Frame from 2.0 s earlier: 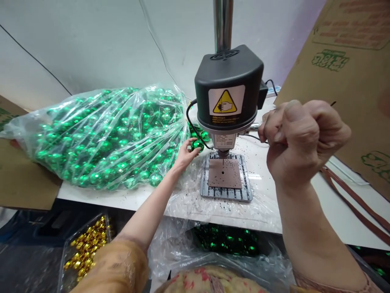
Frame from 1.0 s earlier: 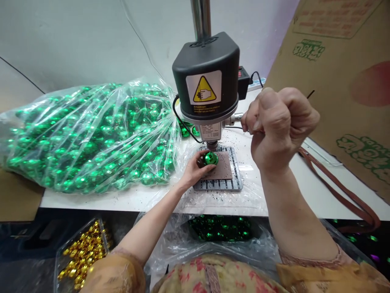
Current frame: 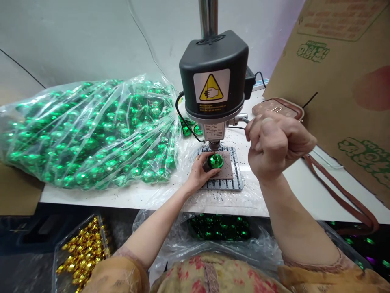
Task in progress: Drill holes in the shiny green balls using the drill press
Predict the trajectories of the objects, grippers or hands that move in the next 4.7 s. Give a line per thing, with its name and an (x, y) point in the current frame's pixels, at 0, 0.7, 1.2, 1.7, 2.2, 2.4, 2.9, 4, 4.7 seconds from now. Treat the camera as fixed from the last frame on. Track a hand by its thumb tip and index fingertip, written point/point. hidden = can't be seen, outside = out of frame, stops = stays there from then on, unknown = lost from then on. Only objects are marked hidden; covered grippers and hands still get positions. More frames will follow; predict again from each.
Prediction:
drill press feed lever: (250, 130) (251, 131) (251, 130) (250, 118) (246, 117) (247, 117) (250, 118) (252, 125) (250, 130)
shiny green ball: (216, 162) (216, 162) (216, 162) (221, 229) hidden hidden hidden hidden hidden
shiny green ball: (187, 130) (187, 130) (187, 130) (187, 130) (184, 130) (184, 130) (202, 159) (216, 161) (215, 162)
left hand: (220, 168)/(214, 154) (220, 169)/(215, 154) (220, 168)/(214, 154) (222, 238)/(229, 232) (187, 133)/(193, 127) (188, 135)/(190, 127) (204, 160)/(201, 152) (221, 167)/(214, 154) (221, 167)/(215, 154)
right hand: (259, 121)/(273, 150) (249, 139)/(268, 160) (259, 117)/(266, 149) (265, 89)/(269, 129) (266, 96)/(269, 128) (268, 97)/(269, 129) (269, 92)/(268, 131) (266, 110)/(273, 144) (253, 135)/(268, 158)

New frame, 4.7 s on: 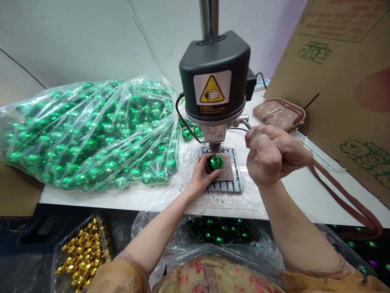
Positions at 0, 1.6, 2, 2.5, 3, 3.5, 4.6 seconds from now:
drill press feed lever: (252, 132) (249, 116) (250, 115) (253, 120) (255, 119) (258, 115) (253, 130)
shiny green ball: (198, 130) (198, 130) (190, 133) (209, 159) (214, 159) (217, 163) (216, 162)
right hand: (256, 137)/(270, 161) (273, 80)/(272, 122) (270, 87)/(270, 129) (273, 89)/(276, 130) (258, 102)/(261, 127) (265, 68)/(276, 115) (255, 135)/(268, 160)

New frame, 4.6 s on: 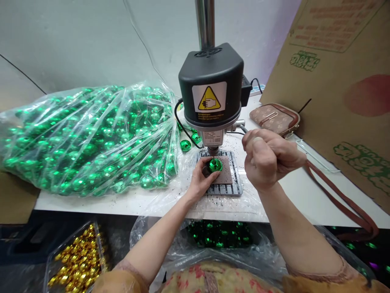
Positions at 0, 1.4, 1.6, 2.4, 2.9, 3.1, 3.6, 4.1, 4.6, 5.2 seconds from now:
drill press feed lever: (249, 135) (248, 126) (246, 125) (249, 127) (250, 126) (250, 126) (248, 132) (247, 135) (246, 141) (248, 125)
shiny green ball: (185, 146) (185, 146) (186, 145) (209, 163) (216, 167) (216, 165) (215, 165) (215, 166) (215, 167) (225, 232)
left hand: (221, 170)/(213, 159) (193, 171)/(198, 165) (187, 148)/(190, 141) (212, 165)/(206, 156) (220, 172)/(213, 159) (221, 171)/(214, 159) (221, 171)/(213, 159) (221, 172)/(213, 159) (221, 172)/(213, 159) (228, 243)/(235, 239)
right hand: (250, 140)/(264, 163) (263, 100)/(268, 137) (264, 101)/(267, 137) (265, 107)/(267, 141) (261, 108)/(266, 137) (262, 107)/(269, 137) (260, 127)/(270, 157) (252, 140)/(265, 163) (246, 150)/(263, 170) (264, 78)/(271, 121)

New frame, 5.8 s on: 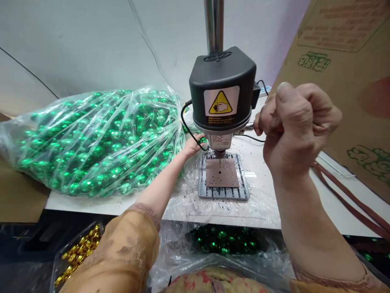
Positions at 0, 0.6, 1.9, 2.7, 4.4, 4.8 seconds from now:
drill press feed lever: (258, 125) (263, 128) (259, 136) (258, 139) (257, 131) (259, 131)
shiny green ball: (203, 144) (209, 170) (223, 168) (222, 168) hidden hidden
shiny green ball: hidden hidden hidden hidden (188, 150) (205, 169)
left hand: (204, 142)/(203, 135) (208, 172)/(202, 160) (226, 173)/(218, 161) (227, 173)/(219, 161) (196, 149)/(190, 144) (206, 166)/(205, 158)
right hand: (278, 88)/(282, 128) (279, 92)/(282, 133) (273, 125)/(279, 156) (263, 141)/(275, 167) (274, 113)/(279, 143) (278, 113)/(279, 146)

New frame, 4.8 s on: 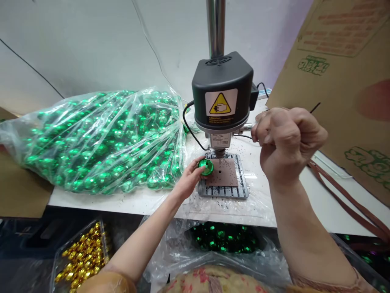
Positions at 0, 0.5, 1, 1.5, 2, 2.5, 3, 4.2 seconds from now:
drill press feed lever: (257, 130) (260, 130) (259, 128) (256, 136) (256, 138) (256, 136) (255, 128) (254, 128)
shiny green ball: (206, 168) (217, 165) (221, 168) (221, 168) (221, 169) (222, 168) (233, 238) hidden
left hand: (207, 165)/(205, 157) (220, 170)/(215, 158) (225, 174)/(219, 161) (226, 174)/(219, 161) (226, 174)/(220, 161) (226, 174)/(219, 161) (244, 260)/(242, 240) (133, 172)/(122, 163)
right hand: (273, 113)/(275, 144) (277, 114)/(278, 145) (275, 106)/(275, 137) (265, 133)/(274, 159) (258, 145)/(275, 167) (265, 128)/(275, 160) (274, 96)/(278, 129) (266, 116)/(270, 142)

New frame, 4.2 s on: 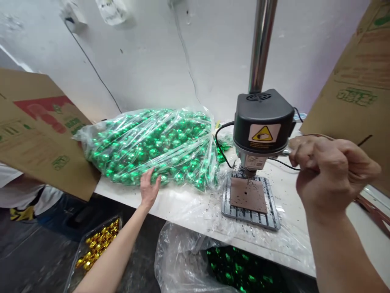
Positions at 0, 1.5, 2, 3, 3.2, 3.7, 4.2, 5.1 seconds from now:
drill press feed lever: (293, 152) (295, 156) (296, 156) (294, 158) (295, 157) (295, 158) (296, 158) (297, 161)
shiny green ball: hidden (213, 172) (213, 172) (205, 178) (205, 180) (203, 178) (226, 182) (241, 181)
left hand: (162, 175)/(155, 166) (192, 185)/(193, 186) (214, 190)/(218, 179) (207, 180)/(205, 173) (207, 183)/(205, 174) (209, 179)/(205, 169) (222, 174)/(222, 176) (244, 185)/(239, 173)
right hand: (306, 144)/(311, 168) (311, 150)/(312, 174) (310, 149)/(310, 174) (311, 152)/(312, 178) (311, 153)/(311, 178) (311, 152)/(313, 178) (312, 152)/(314, 179) (321, 154)/(318, 178)

